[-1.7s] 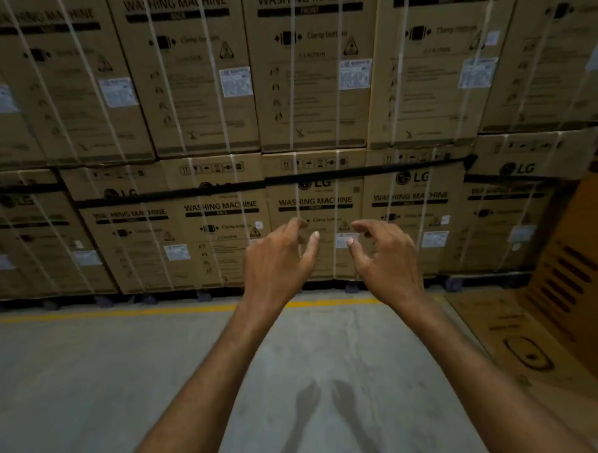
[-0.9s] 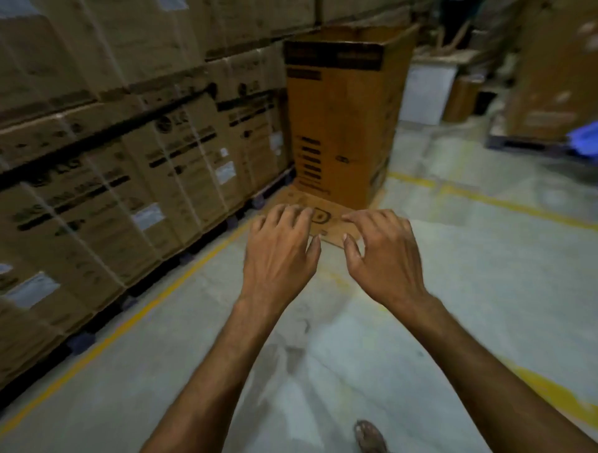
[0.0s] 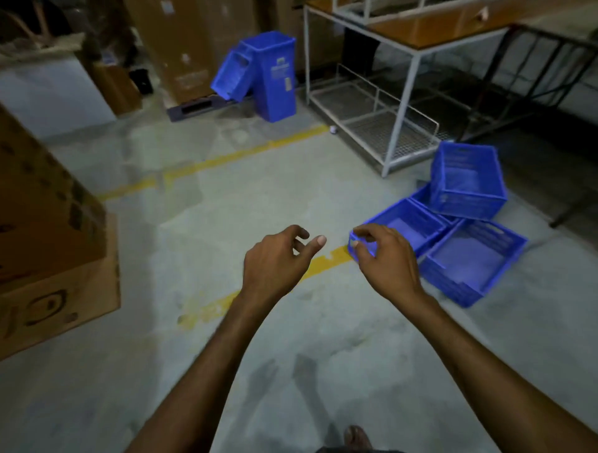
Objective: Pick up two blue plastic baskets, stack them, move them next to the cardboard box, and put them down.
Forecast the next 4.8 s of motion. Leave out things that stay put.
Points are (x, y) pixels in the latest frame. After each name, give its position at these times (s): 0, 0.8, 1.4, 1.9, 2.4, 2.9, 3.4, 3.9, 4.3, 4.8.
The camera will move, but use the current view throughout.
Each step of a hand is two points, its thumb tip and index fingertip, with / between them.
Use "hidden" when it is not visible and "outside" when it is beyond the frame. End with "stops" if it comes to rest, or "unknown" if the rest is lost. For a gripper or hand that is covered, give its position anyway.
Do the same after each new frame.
blue plastic basket with solid bottom: (402, 230) (402, 230) (402, 230) (386, 236) (380, 245) (365, 234) (321, 167) (216, 174) (87, 237) outside
left hand: (325, 230)/(310, 231) (355, 167)/(356, 165) (354, 216)/(361, 212) (360, 232)/(365, 224) (358, 237)/(357, 229) (348, 209)/(348, 209) (289, 154)/(289, 150) (167, 171)/(161, 174) (7, 231)/outside outside
right hand: (360, 241)/(359, 231) (393, 194)/(400, 187) (377, 233)/(382, 230) (382, 256)/(394, 254) (383, 268)/(402, 261) (392, 239)/(394, 236) (340, 189)/(353, 190) (255, 172)/(271, 180) (148, 204)/(162, 199) outside

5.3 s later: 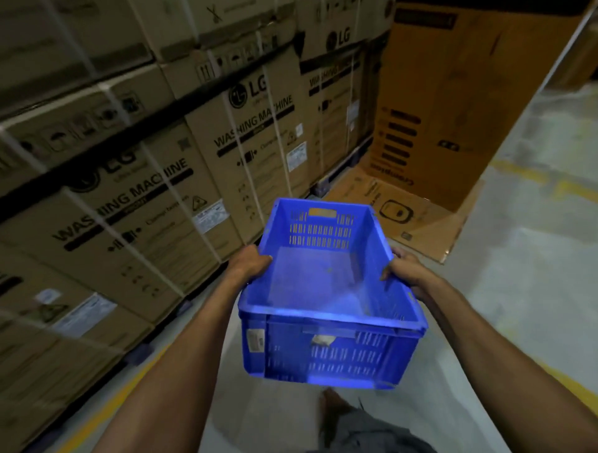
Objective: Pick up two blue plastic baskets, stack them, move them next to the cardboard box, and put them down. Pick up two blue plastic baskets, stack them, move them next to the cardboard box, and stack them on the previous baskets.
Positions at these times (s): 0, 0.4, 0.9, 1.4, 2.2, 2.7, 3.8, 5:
blue plastic basket with solid bottom: (327, 294) (255, 272) (218, 316) (265, 298) (281, 281) (256, 283) (256, 283) hidden
left hand: (271, 258)/(262, 260) (221, 244)/(224, 232) (204, 292)/(211, 281) (250, 284)/(253, 271) (264, 273)/(266, 260) (245, 268)/(243, 267) outside/(68, 444) unknown
right hand: (387, 281)/(377, 258) (311, 271)/(316, 256) (255, 321)/(267, 319) (285, 312)/(298, 304) (300, 302)/(314, 292) (278, 297)/(287, 295) outside unknown

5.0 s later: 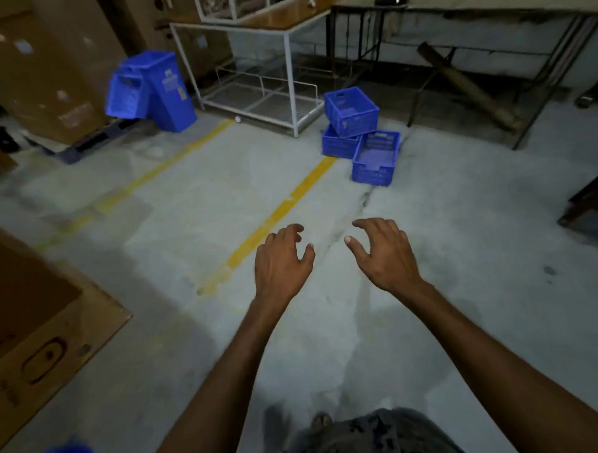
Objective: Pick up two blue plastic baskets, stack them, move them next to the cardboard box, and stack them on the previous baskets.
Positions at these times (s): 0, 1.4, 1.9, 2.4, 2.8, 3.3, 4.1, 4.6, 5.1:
blue plastic basket with lattice bottom: (351, 111) (351, 111) (351, 111) (351, 111) (349, 109) (348, 117) (346, 94) (333, 106) (293, 139)
left hand: (309, 244)/(300, 230) (342, 57)/(340, 58) (344, 63)/(342, 64) (340, 72)/(342, 73) (345, 101)/(339, 105) (345, 105)/(336, 111) (330, 73)/(324, 76) (318, 77)/(316, 74) (287, 113)/(283, 123)
right hand: (351, 239)/(356, 226) (368, 60)/(372, 59) (373, 62)/(375, 63) (371, 72)/(373, 74) (365, 102)/(369, 100) (364, 105)/(372, 104) (368, 68)/(371, 71) (357, 72)/(359, 75) (313, 102)/(315, 99)

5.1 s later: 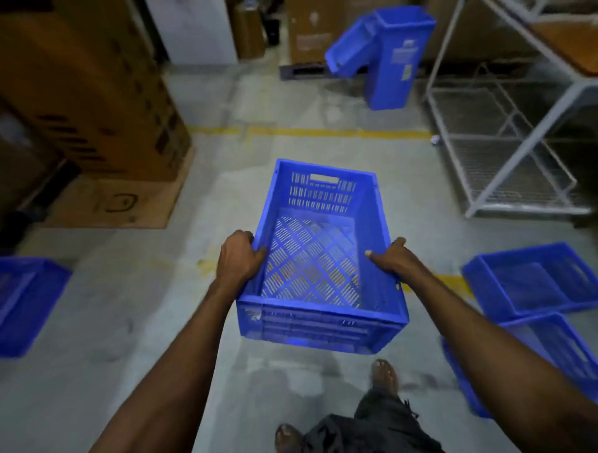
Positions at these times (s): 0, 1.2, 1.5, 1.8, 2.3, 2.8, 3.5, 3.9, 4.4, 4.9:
blue plastic basket with lattice bottom: (320, 257) (22, 310) outside outside outside outside outside outside outside outside
left hand: (258, 246)/(245, 251) outside outside outside outside outside outside outside outside outside
right hand: (364, 253)/(391, 246) (31, 256)/(37, 250) outside outside outside outside outside outside outside outside

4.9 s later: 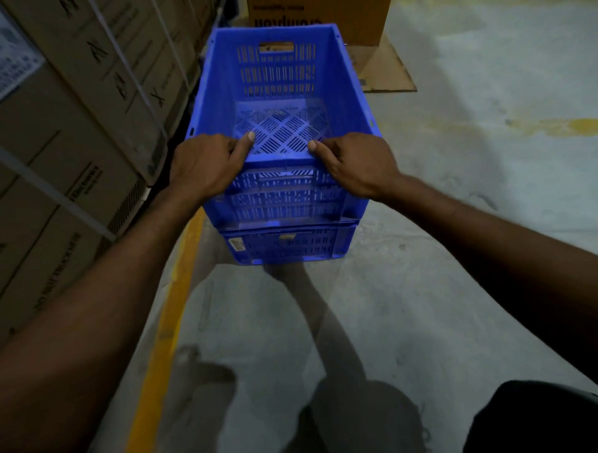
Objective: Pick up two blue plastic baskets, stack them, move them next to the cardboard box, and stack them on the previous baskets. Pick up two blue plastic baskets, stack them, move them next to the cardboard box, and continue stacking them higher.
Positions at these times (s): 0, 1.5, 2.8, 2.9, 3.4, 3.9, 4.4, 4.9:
blue plastic basket with lattice bottom: (283, 129) (265, 131) stops

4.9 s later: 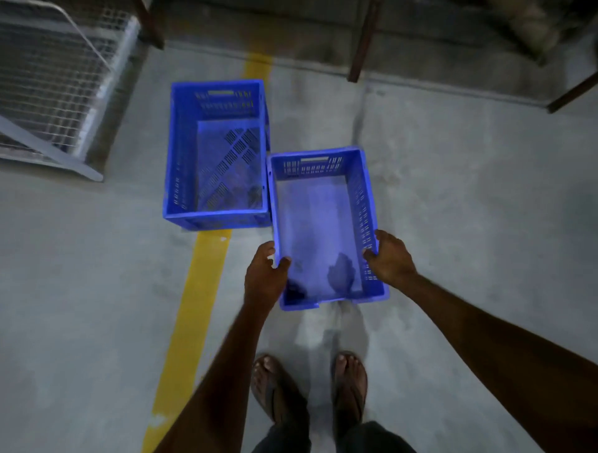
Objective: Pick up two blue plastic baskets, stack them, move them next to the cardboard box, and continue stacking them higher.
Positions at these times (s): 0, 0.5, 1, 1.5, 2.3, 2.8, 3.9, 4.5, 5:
blue plastic basket with notched rim: (325, 227) (329, 228) (352, 239) (224, 251) hidden hidden hidden hidden hidden
left hand: (290, 260)/(275, 246) (300, 258)/(282, 254) (258, 192)/(249, 178) unknown
right hand: (365, 251)/(374, 236) (372, 257)/(379, 248) (457, 213)/(451, 196) outside/(487, 260) unknown

